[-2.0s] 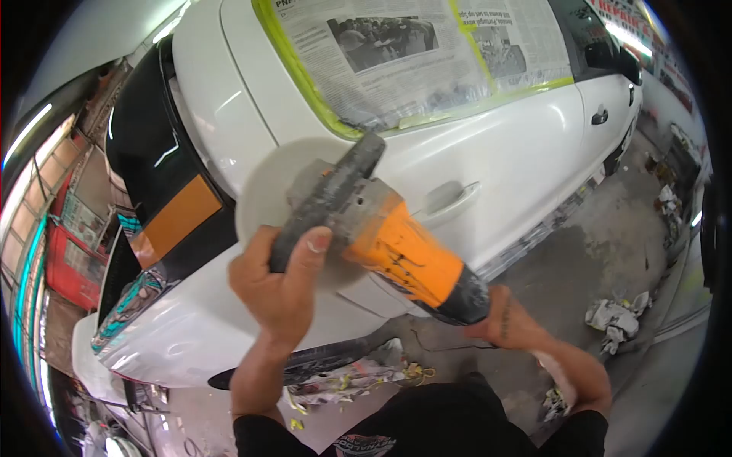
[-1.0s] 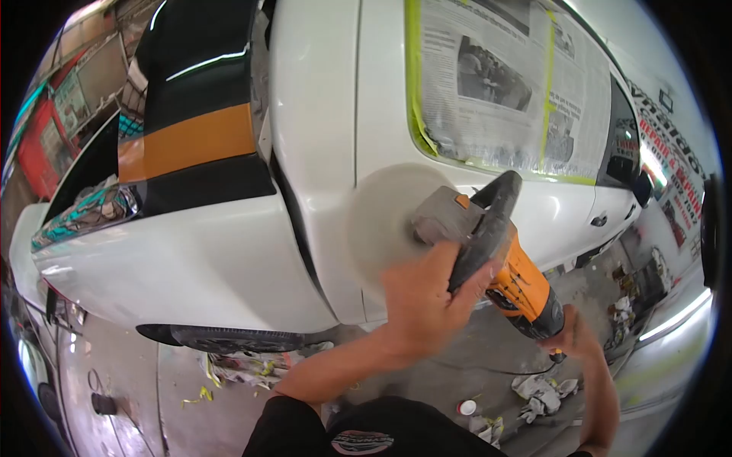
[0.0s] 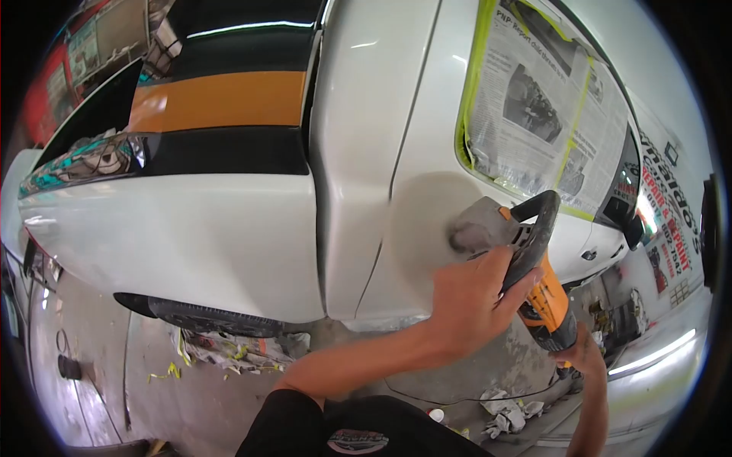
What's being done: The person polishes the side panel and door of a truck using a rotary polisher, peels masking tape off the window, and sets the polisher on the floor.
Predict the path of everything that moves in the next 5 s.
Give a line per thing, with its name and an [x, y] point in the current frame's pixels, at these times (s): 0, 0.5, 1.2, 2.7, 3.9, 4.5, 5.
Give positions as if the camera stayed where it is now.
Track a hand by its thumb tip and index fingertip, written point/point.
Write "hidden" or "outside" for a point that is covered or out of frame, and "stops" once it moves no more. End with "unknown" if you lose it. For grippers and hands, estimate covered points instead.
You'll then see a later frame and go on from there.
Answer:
orange rotary polisher with wool pad: [509, 251] [465, 250] [424, 253] [500, 258] [541, 256] [472, 220] [454, 213]
left hand: [530, 271]/[510, 266] [474, 284]/[454, 267] [418, 291]/[392, 262] [525, 281]/[503, 271] [570, 271]/[557, 261] [530, 242]/[502, 238] [498, 239]/[463, 226]
right hand: [549, 353]/[564, 333] [551, 353]/[570, 326] [529, 347]/[539, 334] [537, 339]/[539, 321] [561, 343]/[575, 317] [491, 317]/[493, 303] [458, 320]/[457, 312]

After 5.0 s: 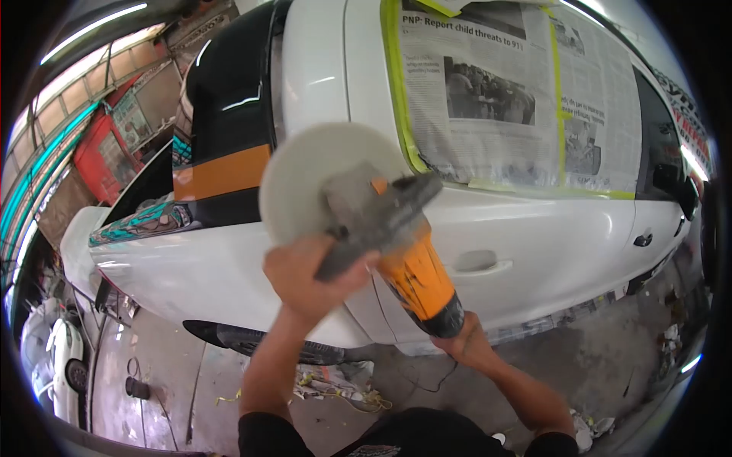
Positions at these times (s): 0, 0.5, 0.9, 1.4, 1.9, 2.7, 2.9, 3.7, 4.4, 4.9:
orange rotary polisher with wool pad: [381, 228] [421, 241] [540, 258] [585, 249] [447, 290] [393, 335] [371, 314] [339, 319] [312, 322] [300, 295]
left hand: [376, 245]/[332, 239] [370, 235]/[353, 234] [549, 253]/[534, 256] [596, 230]/[582, 233] [423, 326]/[394, 313] [370, 380]/[357, 372] [344, 363]/[327, 354] [317, 370]/[298, 355] [324, 364]/[296, 358] [312, 342]/[280, 342]
right hand: [436, 333]/[439, 325] [480, 338]/[487, 324] [597, 340]/[610, 324] [630, 343]/[639, 326] [524, 360]/[532, 344] [470, 377]/[476, 365] [437, 376]/[441, 360] [370, 383]/[375, 366] [347, 385]/[349, 369] [334, 367]/[335, 353]

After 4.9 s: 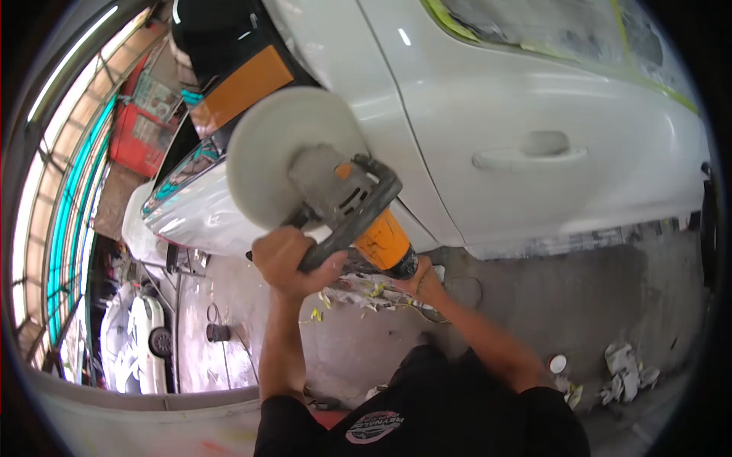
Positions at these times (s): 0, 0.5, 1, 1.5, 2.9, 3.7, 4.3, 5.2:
orange rotary polisher with wool pad: [341, 197] [374, 238] [405, 201] [469, 170] [477, 165] [434, 183] [438, 189] [426, 183]
left hand: [350, 250]/[314, 254] [354, 297]/[336, 281] [391, 270]/[355, 247] [476, 239]/[430, 203] [493, 241]/[445, 206] [462, 270]/[428, 241] [475, 284]/[473, 252] [459, 261]/[411, 242]
right hand: [393, 278]/[393, 260] [409, 290]/[415, 278] [384, 288]/[392, 279] [398, 270]/[402, 279] [388, 263]/[392, 268] [347, 264]/[350, 264] [296, 253]/[303, 247] [363, 278]/[365, 278]

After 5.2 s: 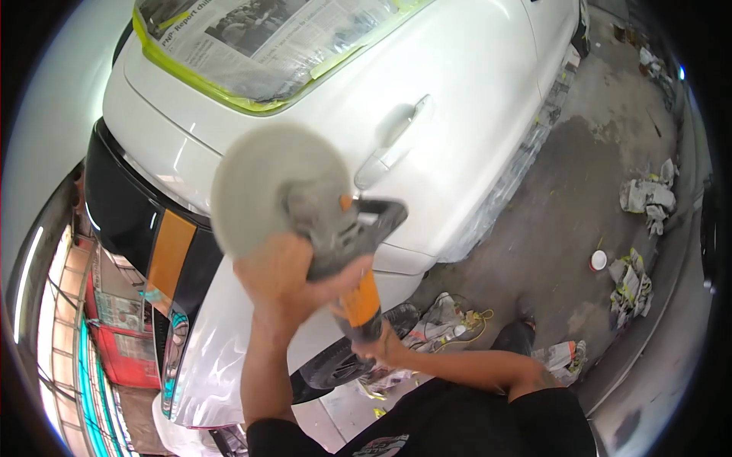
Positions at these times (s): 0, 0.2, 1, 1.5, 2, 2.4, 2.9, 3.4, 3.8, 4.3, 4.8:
orange rotary polisher with wool pad: [323, 228] [351, 153] [334, 190] [327, 209] [312, 252] [378, 152] [390, 150] [303, 197] [332, 207] [320, 267] [330, 257]
left hand: [362, 253]/[309, 266] [387, 162]/[320, 166] [377, 208]/[313, 213] [367, 232]/[311, 237] [356, 278]/[308, 285] [448, 153]/[398, 135] [483, 152]/[443, 128] [365, 225]/[311, 224] [362, 239]/[310, 240] [357, 307]/[313, 316] [361, 292]/[322, 301]
right hand: [354, 342]/[357, 342] [372, 287]/[377, 293] [353, 319]/[362, 324] [347, 334]/[354, 336] [333, 360]/[341, 361] [338, 289]/[343, 294] [332, 277]/[334, 269] [319, 329]/[325, 328] [344, 328]/[350, 329] [369, 350]/[368, 341] [383, 345]/[382, 332]

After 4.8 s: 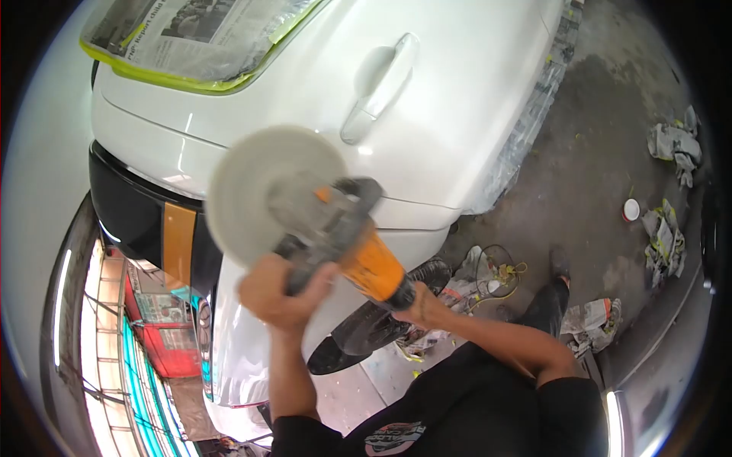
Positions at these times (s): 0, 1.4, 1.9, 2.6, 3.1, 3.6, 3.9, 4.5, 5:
orange rotary polisher with wool pad: [323, 223] [442, 201] [463, 172] [458, 196] [380, 231] [354, 197] [427, 252] [454, 336] [469, 350]
left hand: [343, 259]/[302, 272] [454, 232]/[432, 231] [480, 198]/[454, 200] [464, 223]/[437, 228] [396, 267]/[359, 284] [321, 293]/[304, 303] [398, 342]/[399, 348] [417, 369]/[433, 375] [428, 367]/[439, 375]
right hand: [396, 311]/[396, 297] [529, 227]/[526, 212] [536, 212]/[534, 199] [513, 253]/[517, 235] [437, 293]/[436, 273] [434, 289]/[442, 265] [515, 289]/[519, 265] [540, 312]/[530, 293] [550, 312]/[530, 298]

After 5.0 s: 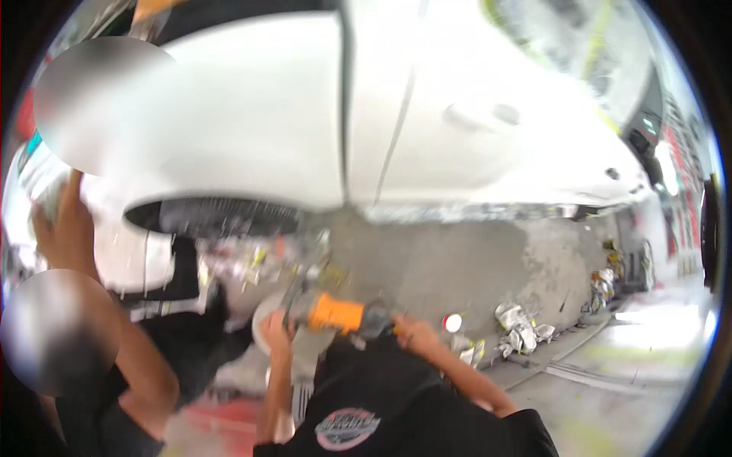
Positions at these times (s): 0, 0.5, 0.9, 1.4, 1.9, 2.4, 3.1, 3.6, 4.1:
orange rotary polisher with wool pad: [315, 314] [328, 305] [371, 300] [396, 292] [444, 294] [477, 288] [455, 304] stops
left hand: [280, 305]/[286, 320] [313, 278]/[313, 283] [380, 296]/[370, 288] [372, 336]/[366, 335] [379, 346]/[366, 335] [378, 337]/[373, 319] [376, 335]/[371, 317] [380, 337]/[370, 330] [335, 316]/[330, 312]
right hand: [399, 333]/[393, 312] [406, 336]/[404, 312] [429, 324]/[429, 316] [422, 320]/[432, 322] [444, 310]/[442, 311] [463, 299]/[461, 297] [422, 329]/[421, 331] [473, 254]/[476, 243] [477, 135]/[480, 117]

